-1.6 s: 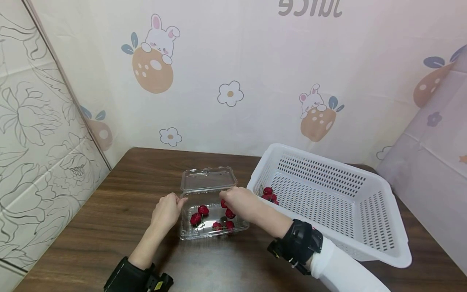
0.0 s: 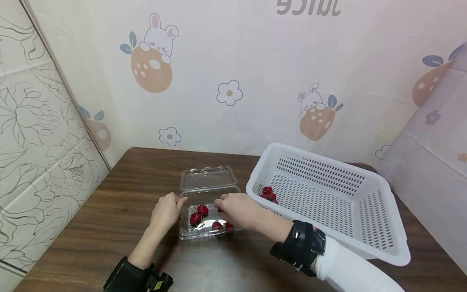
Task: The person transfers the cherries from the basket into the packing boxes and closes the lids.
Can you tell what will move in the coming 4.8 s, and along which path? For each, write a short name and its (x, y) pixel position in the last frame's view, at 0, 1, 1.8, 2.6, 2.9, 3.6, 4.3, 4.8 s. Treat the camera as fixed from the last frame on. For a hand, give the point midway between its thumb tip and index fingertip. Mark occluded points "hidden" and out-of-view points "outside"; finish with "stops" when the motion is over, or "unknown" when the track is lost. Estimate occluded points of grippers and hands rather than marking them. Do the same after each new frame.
right hand: (224, 215) (252, 200) (277, 189) (284, 188) (283, 190) (279, 196) (281, 193) (285, 186)

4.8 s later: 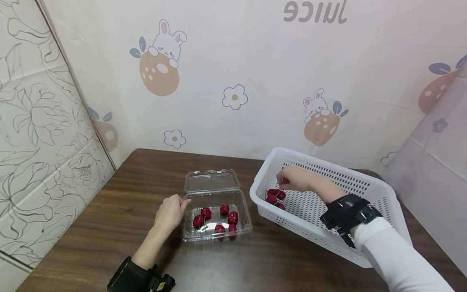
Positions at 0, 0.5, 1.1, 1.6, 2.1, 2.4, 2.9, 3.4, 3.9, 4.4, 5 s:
bunch of red cherries: (277, 193) (277, 191) (273, 182) (257, 184) (241, 191) (229, 196) (219, 206) (214, 212) (217, 214) (218, 217) (216, 221)
right hand: (288, 190) (293, 183) (292, 178) (279, 181) (262, 189) (251, 195) (239, 204) (234, 211) (234, 214) (234, 217) (231, 219)

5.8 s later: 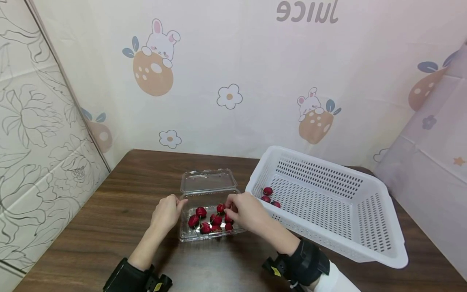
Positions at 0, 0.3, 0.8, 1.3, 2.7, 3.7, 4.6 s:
right hand: (232, 212) (240, 205) (259, 187) (269, 185) (269, 189) (267, 191) (271, 188)

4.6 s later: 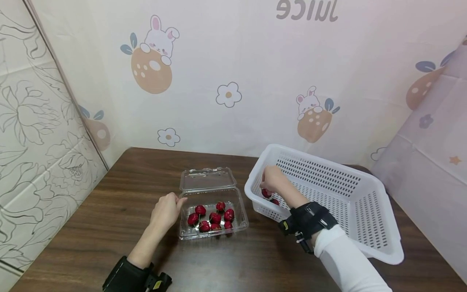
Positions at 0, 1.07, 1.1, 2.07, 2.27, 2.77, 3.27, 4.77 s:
bunch of red cherries: (266, 192) (255, 186) (253, 186) (223, 194) (219, 198) (214, 204) (210, 208) (203, 208)
right hand: (270, 187) (259, 180) (258, 181) (224, 196) (221, 197) (217, 204) (216, 208) (231, 209)

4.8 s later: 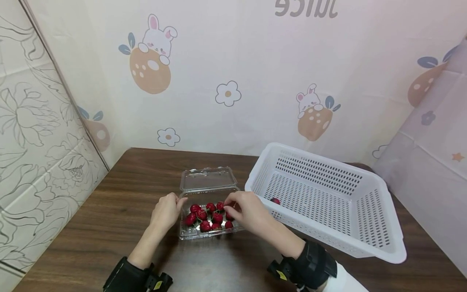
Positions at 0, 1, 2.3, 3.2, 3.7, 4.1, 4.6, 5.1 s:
right hand: (231, 209) (266, 212) (290, 193) (286, 202) (283, 207) (282, 205) (281, 208) (283, 211)

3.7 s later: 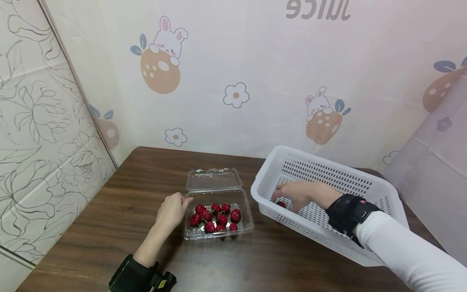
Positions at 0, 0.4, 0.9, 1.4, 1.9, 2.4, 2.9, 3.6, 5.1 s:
bunch of red cherries: (281, 204) (281, 204) (282, 205) (284, 205) (286, 205) (288, 196) (291, 179) (284, 174) (236, 203)
right hand: (289, 211) (289, 209) (287, 212) (290, 215) (293, 216) (296, 204) (297, 187) (289, 179) (241, 207)

